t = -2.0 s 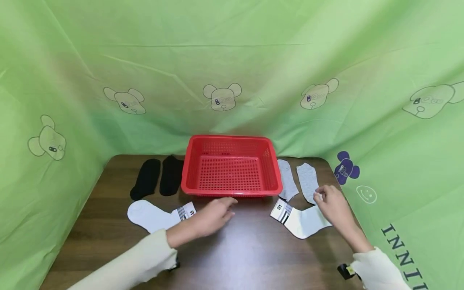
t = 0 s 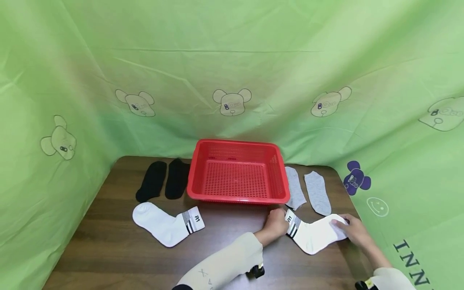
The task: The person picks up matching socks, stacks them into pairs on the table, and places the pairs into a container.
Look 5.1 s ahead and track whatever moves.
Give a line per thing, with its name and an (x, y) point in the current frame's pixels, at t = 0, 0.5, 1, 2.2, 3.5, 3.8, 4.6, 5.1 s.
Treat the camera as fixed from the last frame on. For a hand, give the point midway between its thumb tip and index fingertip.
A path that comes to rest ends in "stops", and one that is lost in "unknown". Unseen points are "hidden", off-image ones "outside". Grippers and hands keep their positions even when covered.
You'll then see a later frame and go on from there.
white sock with striped cuff: (314, 236) (316, 238) (311, 239) (275, 231) (242, 225) (241, 225) (243, 221) (243, 221)
left hand: (291, 226) (293, 223) (288, 223) (248, 217) (217, 213) (216, 214) (199, 214) (161, 212)
right hand: (343, 220) (346, 221) (341, 221) (310, 217) (277, 212) (276, 212) (272, 215) (219, 225)

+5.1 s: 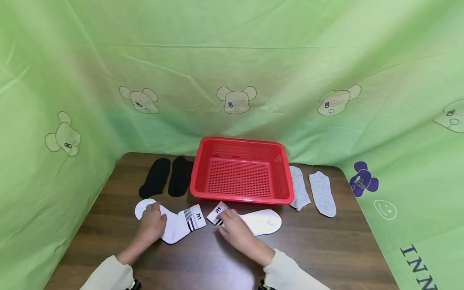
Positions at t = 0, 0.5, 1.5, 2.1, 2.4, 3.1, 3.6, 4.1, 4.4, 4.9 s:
white sock with striped cuff: (171, 226) (170, 224) (178, 232) (229, 246) (241, 249) (245, 254) (245, 255) (247, 257) (245, 252) (224, 246)
left hand: (164, 210) (148, 206) (154, 213) (200, 229) (213, 236) (216, 242) (227, 235) (260, 241) (255, 236) (230, 225)
right hand: (222, 224) (197, 217) (204, 225) (260, 233) (274, 238) (277, 244) (277, 244) (262, 236) (254, 230) (233, 240)

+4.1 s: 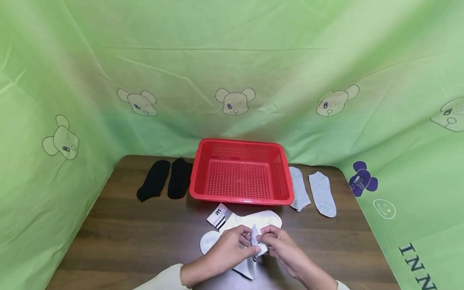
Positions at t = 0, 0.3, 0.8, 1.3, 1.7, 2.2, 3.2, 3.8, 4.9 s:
white sock with striped cuff: (248, 260) (246, 256) (223, 251) (216, 239) (230, 236) (242, 232) (243, 227) (243, 238) (237, 177)
left hand: (261, 243) (255, 238) (230, 228) (205, 208) (202, 214) (214, 218) (220, 217) (219, 226) (214, 168)
right hand: (262, 238) (254, 232) (233, 242) (241, 253) (267, 238) (277, 225) (281, 219) (280, 227) (271, 165)

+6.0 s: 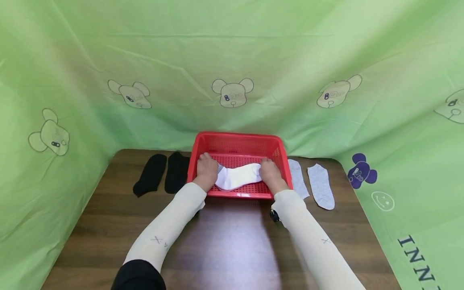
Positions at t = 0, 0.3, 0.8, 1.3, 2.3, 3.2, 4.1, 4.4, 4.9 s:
gray ankle sock: (298, 178) (298, 178) (298, 178) (296, 174) (295, 185) (268, 216) (251, 222) (252, 222) (244, 223)
left hand: (213, 170) (217, 169) (211, 190) (204, 196) (205, 193) (206, 194) (231, 223) (235, 220) (228, 218)
right hand: (268, 166) (269, 166) (288, 160) (302, 196) (301, 208) (248, 229) (277, 217) (281, 215) (273, 221)

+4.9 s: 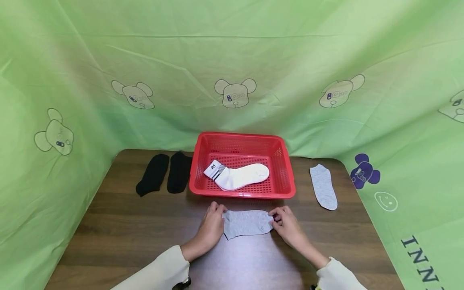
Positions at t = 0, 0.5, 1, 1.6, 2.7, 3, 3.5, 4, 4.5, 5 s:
gray ankle sock: (247, 223) (245, 222) (245, 222) (244, 220) (241, 212) stops
left hand: (230, 218) (237, 237) (234, 233) (228, 216) (224, 210) (222, 210) (217, 207) (220, 202) (207, 194) (206, 194)
right hand: (275, 221) (270, 229) (270, 227) (270, 216) (269, 209) (269, 208) (278, 209) (318, 203) (330, 204) (327, 207)

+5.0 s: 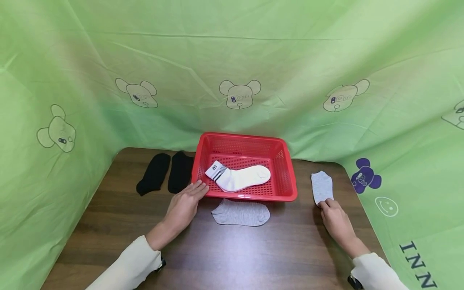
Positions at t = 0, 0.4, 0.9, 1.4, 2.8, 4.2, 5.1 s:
gray ankle sock: (323, 190) (319, 198) (312, 214) (296, 229) (287, 235) (256, 242) (254, 238)
left hand: (208, 195) (208, 195) (209, 194) (211, 195) (271, 233) (235, 234) (265, 238)
right hand: (328, 211) (318, 216) (298, 228) (270, 237) (306, 225) (281, 240) (265, 233)

